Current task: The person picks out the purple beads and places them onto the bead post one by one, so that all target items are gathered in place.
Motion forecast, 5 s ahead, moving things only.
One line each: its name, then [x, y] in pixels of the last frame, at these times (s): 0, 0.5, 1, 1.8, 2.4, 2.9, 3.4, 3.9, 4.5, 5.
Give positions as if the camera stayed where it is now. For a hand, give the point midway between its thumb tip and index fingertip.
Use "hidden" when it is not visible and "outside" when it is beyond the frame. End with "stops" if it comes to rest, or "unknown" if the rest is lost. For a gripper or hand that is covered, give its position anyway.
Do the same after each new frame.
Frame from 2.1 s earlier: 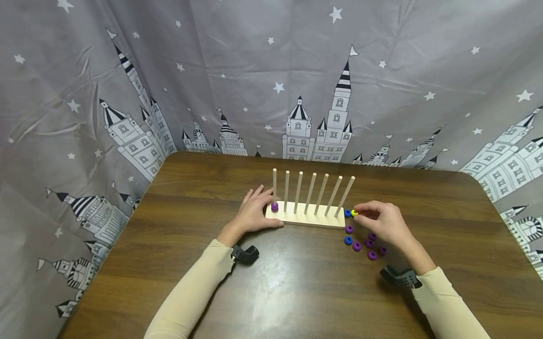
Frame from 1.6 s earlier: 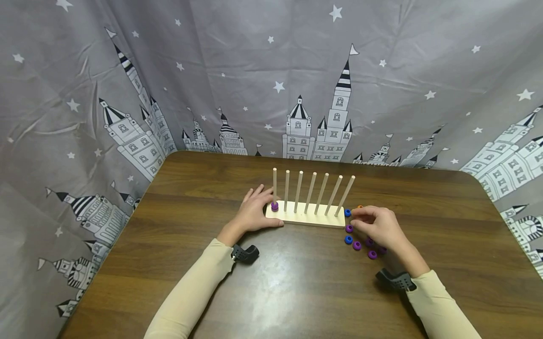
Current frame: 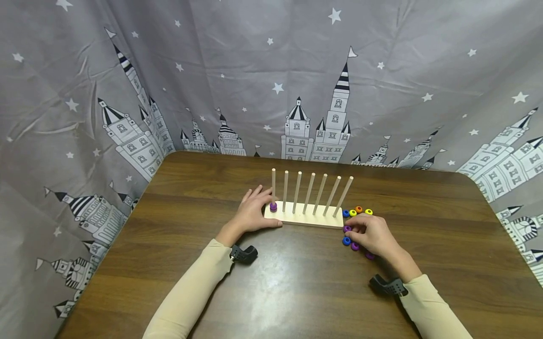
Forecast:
purple bead: [348, 229] [348, 229] [348, 228] [349, 225] [350, 225] [350, 224] [353, 220] [360, 206] [366, 181] [352, 162]
right hand: [336, 229] [337, 229] [336, 227] [337, 226] [337, 225] [338, 224] [341, 220] [348, 207] [353, 181] [338, 163]

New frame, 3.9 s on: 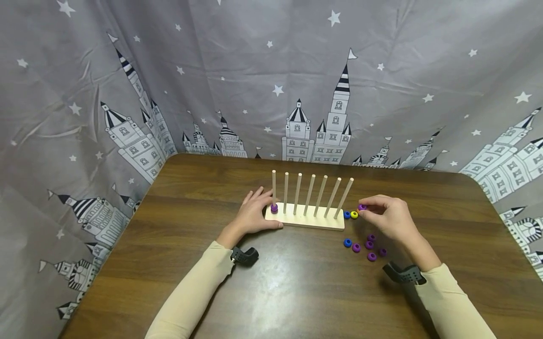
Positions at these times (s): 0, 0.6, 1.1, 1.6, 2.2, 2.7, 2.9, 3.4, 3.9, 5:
purple bead: [361, 207] [367, 182] [352, 163] [321, 160] [288, 160] [278, 164] [277, 165] [275, 169] [275, 173] [275, 204]
right hand: [349, 209] [354, 183] [339, 165] [308, 161] [275, 162] [266, 165] [264, 166] [263, 170] stops

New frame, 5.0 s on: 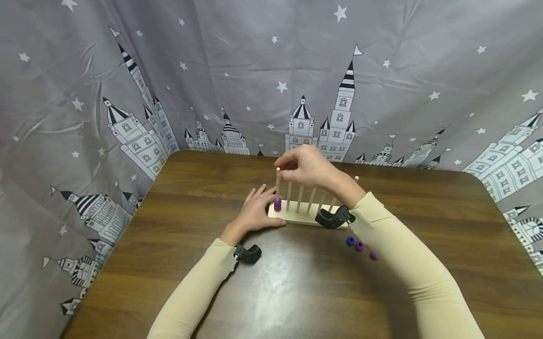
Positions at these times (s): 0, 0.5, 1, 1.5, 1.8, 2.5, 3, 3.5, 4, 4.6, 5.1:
right hand: [268, 171] [268, 167] [298, 160] [355, 171] [371, 190] [373, 221] [374, 230] [377, 239] [375, 246] stops

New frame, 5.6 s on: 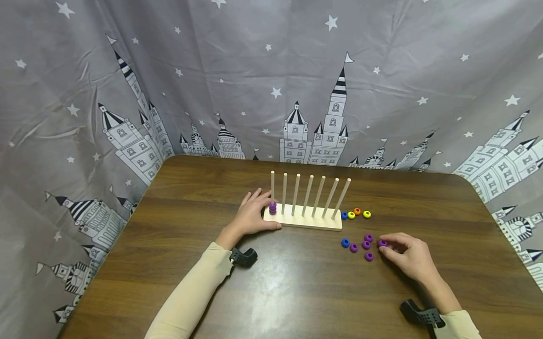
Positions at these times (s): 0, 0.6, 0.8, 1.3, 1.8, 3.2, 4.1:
purple bead: [383, 244] [384, 243] [384, 244] [384, 243] [382, 240] [376, 183] [346, 159]
right hand: [371, 243] [372, 242] [371, 243] [371, 243] [369, 239] [362, 185] [332, 161]

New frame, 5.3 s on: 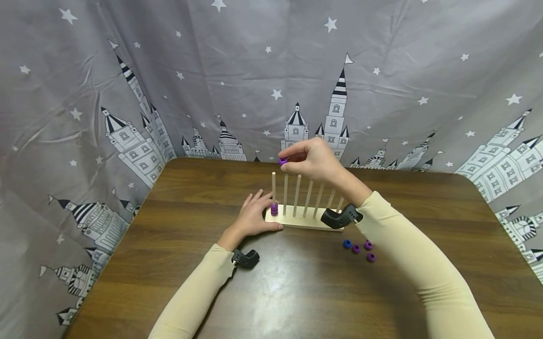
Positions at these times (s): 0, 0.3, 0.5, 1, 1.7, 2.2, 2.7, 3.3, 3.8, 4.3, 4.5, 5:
purple bead: [283, 161] [279, 163] [277, 165] [275, 167] [274, 170] [274, 174] [274, 176] [274, 176] [273, 176] [274, 202] stops
right hand: [271, 164] [266, 166] [265, 166] [263, 168] [262, 173] [262, 175] [262, 177] [262, 178] [263, 178] [263, 177] [262, 176] [271, 168]

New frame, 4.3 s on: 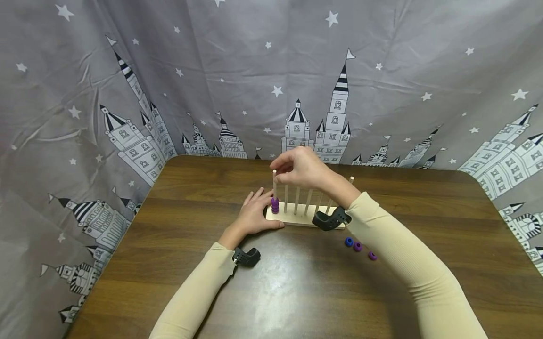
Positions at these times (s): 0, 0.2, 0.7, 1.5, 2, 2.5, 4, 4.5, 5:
right hand: [263, 175] [263, 175] [271, 167] [344, 167] [360, 194] [365, 216] [361, 231] stops

